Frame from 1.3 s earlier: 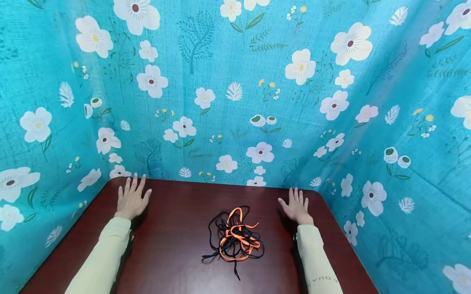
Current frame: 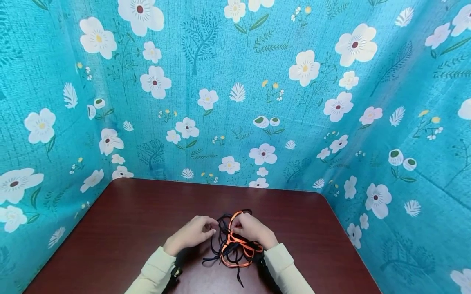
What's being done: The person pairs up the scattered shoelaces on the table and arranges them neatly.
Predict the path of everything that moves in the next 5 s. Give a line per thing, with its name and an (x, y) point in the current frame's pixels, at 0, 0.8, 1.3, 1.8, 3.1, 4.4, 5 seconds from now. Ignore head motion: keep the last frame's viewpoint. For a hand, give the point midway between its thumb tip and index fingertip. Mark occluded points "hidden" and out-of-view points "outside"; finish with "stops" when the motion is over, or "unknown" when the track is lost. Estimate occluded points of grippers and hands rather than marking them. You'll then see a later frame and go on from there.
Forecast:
flat orange shoelace: (231, 239) (233, 235) (235, 232) (226, 231) (210, 213) (212, 208) (213, 208)
left hand: (221, 228) (234, 224) (237, 222) (232, 223) (191, 219) (160, 214) (152, 213)
right hand: (236, 231) (230, 220) (232, 215) (241, 207) (269, 201) (288, 203) (295, 203)

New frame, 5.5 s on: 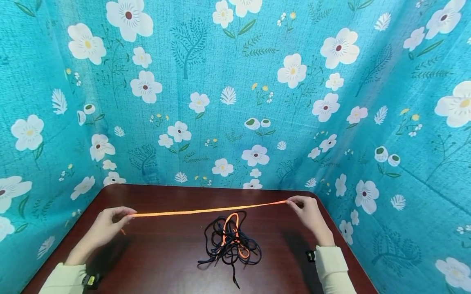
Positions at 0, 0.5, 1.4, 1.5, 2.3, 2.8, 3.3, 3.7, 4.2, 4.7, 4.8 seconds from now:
flat orange shoelace: (208, 211) (209, 210) (210, 211) (210, 210) (210, 204) (211, 200) (210, 196) (211, 198) (211, 196) stops
left hand: (139, 216) (134, 216) (126, 216) (126, 216) (127, 206) (130, 202) (133, 196) (136, 198) (138, 197) (141, 196) (143, 195)
right hand: (291, 202) (295, 202) (301, 202) (302, 202) (300, 199) (296, 197) (293, 195) (291, 196) stops

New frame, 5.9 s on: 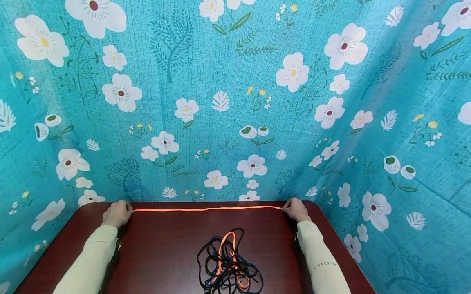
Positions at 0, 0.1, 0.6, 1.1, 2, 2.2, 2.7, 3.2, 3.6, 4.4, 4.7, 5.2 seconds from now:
flat orange shoelace: (230, 234) (230, 234) (230, 234) (230, 234) (223, 238) (221, 239) (221, 236) (216, 231) (213, 224) (198, 218) stops
left hand: (132, 213) (132, 213) (134, 219) (172, 228) (217, 239) (224, 245) (222, 243) (210, 236) (191, 230) (146, 221) (135, 223) (126, 220)
right hand: (288, 211) (288, 211) (283, 207) (244, 226) (228, 239) (225, 240) (229, 241) (233, 235) (241, 229) (257, 220) (264, 219) (272, 220)

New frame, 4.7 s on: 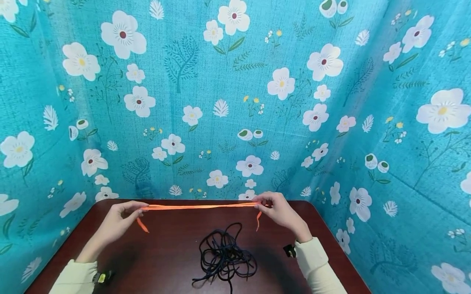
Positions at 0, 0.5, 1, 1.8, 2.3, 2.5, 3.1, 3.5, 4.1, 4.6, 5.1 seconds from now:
flat orange shoelace: (200, 207) (199, 208) (199, 208) (202, 210) (206, 210) stops
left hand: (148, 209) (141, 207) (131, 203) (127, 205) (130, 205) (132, 209) (127, 208) (126, 210) (130, 213) (132, 213) (135, 212)
right hand: (257, 207) (265, 209) (271, 210) (283, 213) (291, 215) (293, 214) (296, 214) (297, 213) (296, 213) (293, 215) (289, 214)

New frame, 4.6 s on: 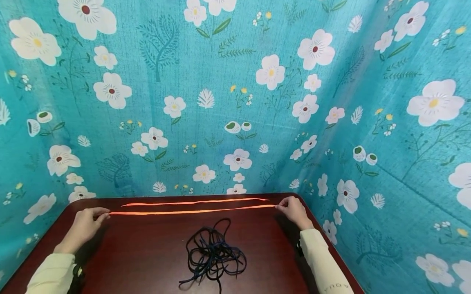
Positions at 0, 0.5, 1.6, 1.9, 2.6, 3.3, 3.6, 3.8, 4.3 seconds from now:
left hand: (110, 215) (114, 214) (119, 215) (122, 213) (124, 209) (125, 212) (140, 213) (156, 219) (184, 232)
right hand: (282, 209) (278, 208) (275, 208) (274, 206) (274, 205) (272, 206) (255, 210) (242, 215) (227, 227)

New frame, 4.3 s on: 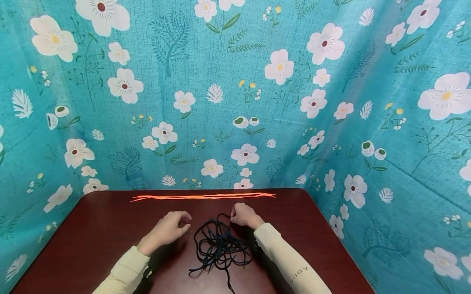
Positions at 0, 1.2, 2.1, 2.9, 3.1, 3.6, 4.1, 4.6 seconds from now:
black shoelace: (227, 222) (211, 213) (211, 215) (215, 208) (216, 206) (216, 198) (214, 195) (209, 194)
left hand: (194, 224) (211, 214) (194, 215) (186, 216) (184, 215) (167, 207) (154, 201) (136, 196)
right hand: (235, 220) (219, 219) (237, 220) (252, 205) (256, 201) (271, 195) (279, 196) (284, 199)

